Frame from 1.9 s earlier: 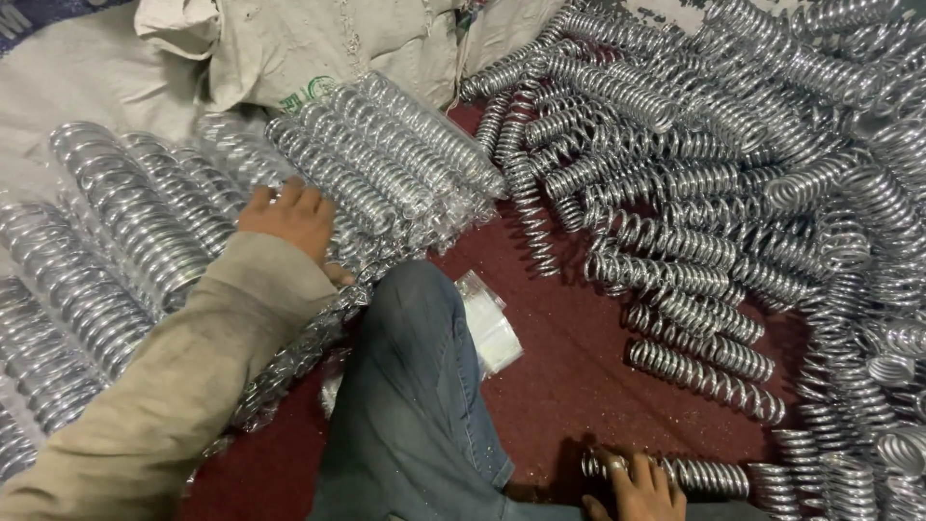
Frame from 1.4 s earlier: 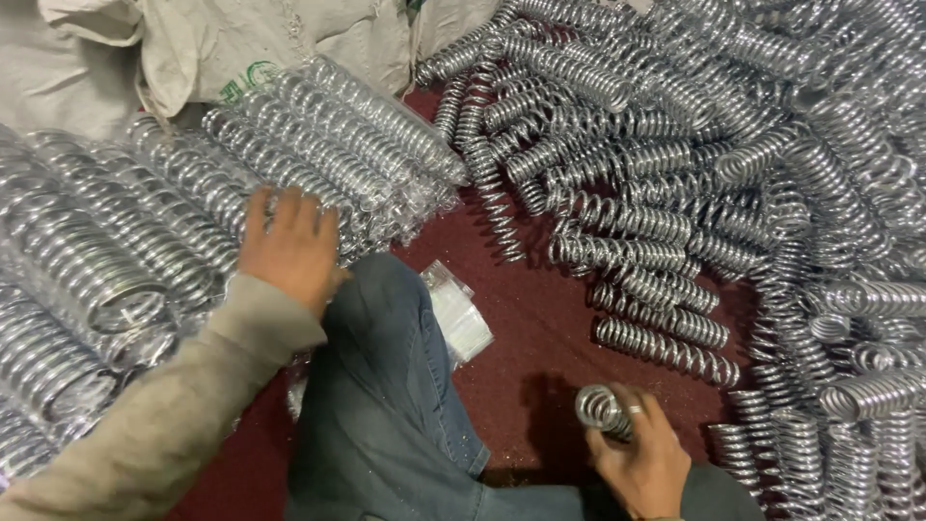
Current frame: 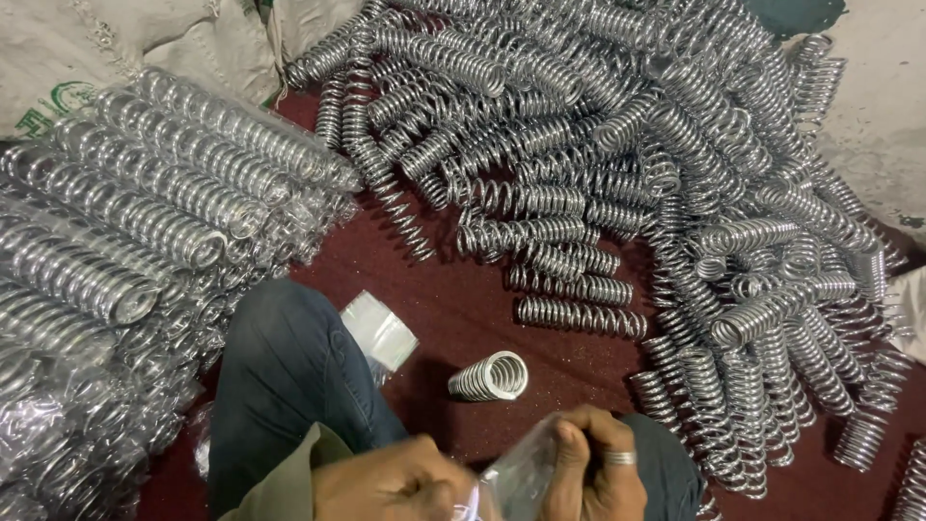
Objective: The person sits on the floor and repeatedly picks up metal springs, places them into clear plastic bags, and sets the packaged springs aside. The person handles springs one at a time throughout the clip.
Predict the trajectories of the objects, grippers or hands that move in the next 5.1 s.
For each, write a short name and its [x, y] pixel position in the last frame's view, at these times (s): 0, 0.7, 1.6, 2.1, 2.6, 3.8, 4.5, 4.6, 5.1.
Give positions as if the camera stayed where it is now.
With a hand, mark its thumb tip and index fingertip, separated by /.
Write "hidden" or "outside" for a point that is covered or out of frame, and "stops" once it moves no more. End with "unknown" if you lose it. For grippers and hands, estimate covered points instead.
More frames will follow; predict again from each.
chrome coil spring: [488, 379] [488, 379] [498, 371] [506, 328] [494, 403] [109, 182] [107, 198] stops
clear plastic bag: [518, 475] [471, 449] [499, 368] [510, 318] [494, 403] [109, 182] [107, 198] stops
chrome coil spring: [394, 200] [394, 200] [394, 200] [394, 200] [394, 200] [394, 200] [395, 190] [400, 202] [459, 304]
clear plastic bag: hidden hidden hidden hidden hidden [490, 406] [463, 416] [479, 430] [469, 426]
left hand: [453, 489]/outside [481, 373]/[483, 390] [461, 360]/[456, 358] [496, 399]/[477, 352] [514, 404]/[522, 349] [238, 238]/[202, 181] [461, 439]/[450, 402] [472, 444]/[473, 394] [418, 412]/[409, 403]
right hand: [571, 421]/[564, 418] [523, 409]/[518, 413] [501, 379]/[502, 369] [484, 424]/[490, 382] [502, 376]/[495, 366] [497, 437]/[507, 416] [427, 277]/[420, 258] [438, 280]/[424, 262] [464, 362]/[483, 343]

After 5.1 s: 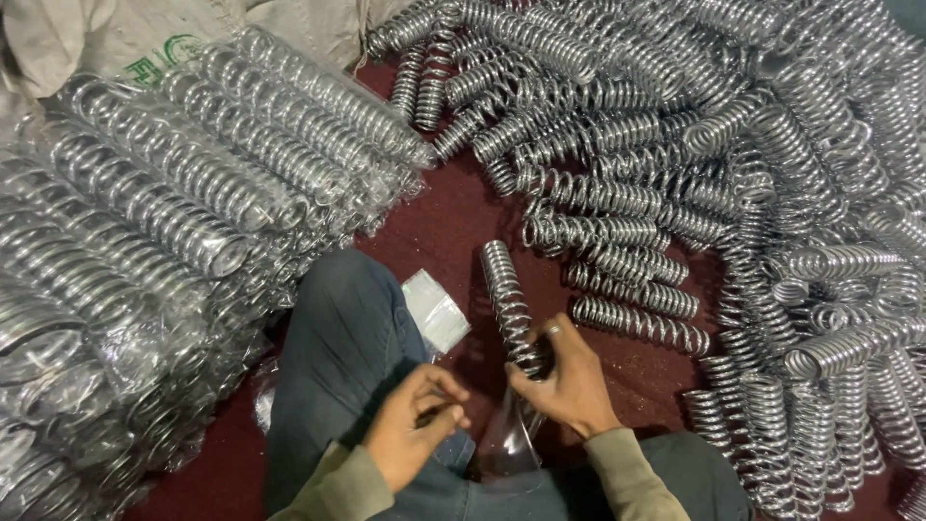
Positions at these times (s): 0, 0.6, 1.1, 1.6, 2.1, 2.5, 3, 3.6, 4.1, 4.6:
chrome coil spring: [511, 307] [543, 352] [549, 342] [547, 344] [576, 348] [576, 348] [576, 348] [557, 356] [552, 323] [549, 421]
clear plastic bag: [509, 434] [528, 399] [527, 441] [533, 444] [531, 469] [550, 499] [575, 409] [548, 341] [550, 305] [540, 418]
left hand: [459, 412]/[451, 402] [497, 420]/[489, 386] [503, 442]/[498, 443] [492, 410]/[498, 373] [460, 397]/[512, 395] [542, 442]/[543, 458] [565, 325]/[560, 340] [510, 345]/[507, 336] [539, 376]/[515, 337] [529, 424]/[537, 402]
right hand: [511, 368]/[532, 351] [552, 326]/[564, 346] [563, 311]/[565, 334] [575, 315]/[578, 316] [609, 402]/[590, 406] [591, 424]/[586, 437] [607, 337]/[595, 343] [553, 385]/[554, 361] [516, 404]/[542, 357] [571, 422]/[547, 416]

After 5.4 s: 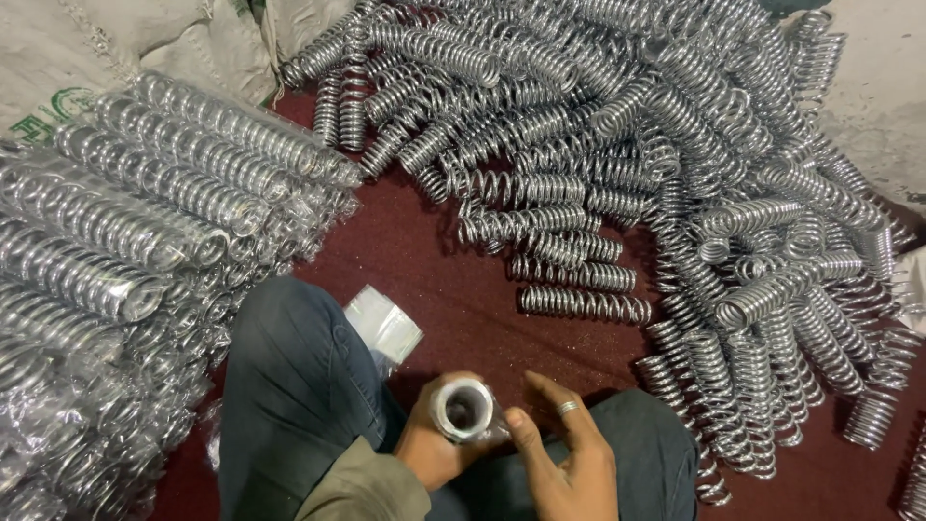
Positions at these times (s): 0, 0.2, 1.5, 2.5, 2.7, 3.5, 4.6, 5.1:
chrome coil spring: [463, 408] [476, 416] [489, 445] hidden hidden hidden hidden hidden
clear plastic bag: [463, 408] [475, 415] [489, 443] hidden hidden hidden hidden hidden
chrome coil spring: [584, 305] [584, 305] [584, 305] [578, 304] [577, 304] [504, 325] [478, 361] [478, 361]
clear plastic bag: hidden hidden hidden hidden hidden [361, 303] [496, 482] [467, 448]
left hand: [510, 432]/[489, 395] [514, 432]/[498, 403] [512, 459]/[513, 415] [344, 297]/[329, 282] [349, 303]/[329, 294] [343, 277]/[344, 274] [483, 464]/[481, 462] [466, 349]/[474, 361]
right hand: [512, 412]/[525, 376] [495, 436]/[498, 405] [509, 453]/[506, 379] [588, 306]/[633, 304] [584, 308]/[628, 303] [518, 327]/[519, 326] [510, 433]/[513, 443] [508, 358]/[506, 367]

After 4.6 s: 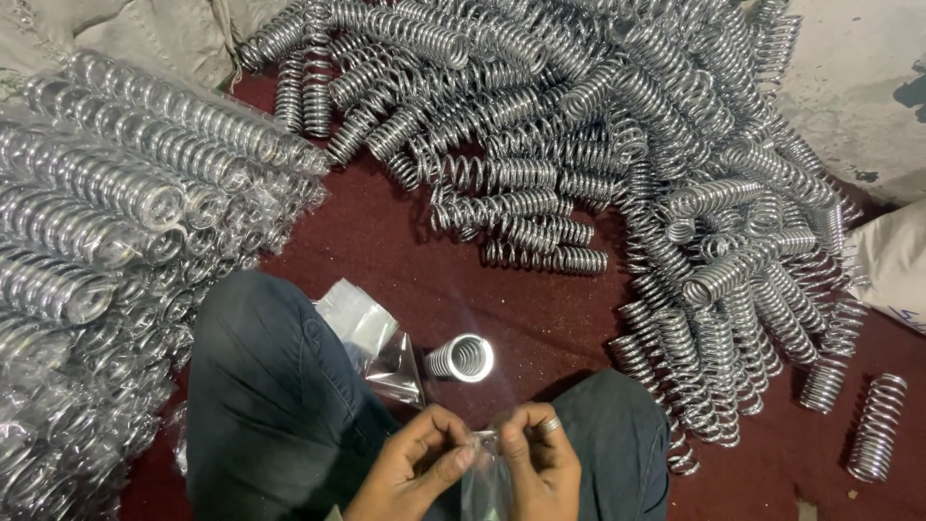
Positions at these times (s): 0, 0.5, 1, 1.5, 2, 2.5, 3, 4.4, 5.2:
chrome coil spring: [460, 359] [460, 359] [460, 353] [473, 369] [472, 369] [483, 429] [374, 254] hidden hidden
clear plastic bag: [485, 478] [455, 446] [450, 356] [467, 370] [471, 369] [482, 430] [375, 254] hidden hidden
chrome coil spring: [731, 271] [731, 271] [731, 271] [731, 271] [731, 271] [731, 271] [731, 271] [738, 286] [484, 364]
clear plastic bag: hidden hidden hidden hidden [414, 368] [414, 368] [414, 368] [428, 366] [402, 318]
left hand: [472, 461]/[469, 458] [449, 346]/[458, 358] [417, 346]/[414, 333] [454, 393]/[455, 345] [479, 438]/[457, 363] [519, 461]/[533, 453] [394, 278]/[405, 255] [418, 350]/[411, 309] [395, 335]/[396, 306]
right hand: [497, 428]/[500, 438] [492, 353]/[490, 362] [474, 354]/[465, 346] [479, 395]/[466, 375] [494, 394]/[483, 376] [528, 454]/[531, 404] [494, 428]/[492, 409] [719, 289]/[731, 297] [453, 382]/[479, 350]

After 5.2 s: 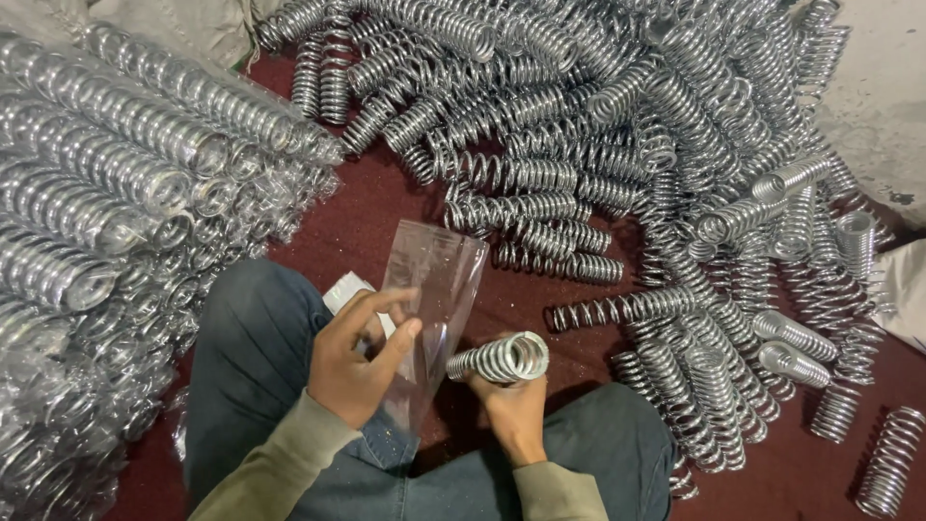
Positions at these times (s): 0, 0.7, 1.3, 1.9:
clear plastic bag: [430, 311] [465, 439] [459, 438] [496, 351]
left hand: [415, 324]/[417, 295] [423, 393]/[457, 394] [476, 346]/[477, 365] [458, 346]/[454, 343]
right hand: [466, 375]/[494, 344] [527, 370]/[517, 377] [518, 379]/[513, 387] [488, 358]/[486, 348]

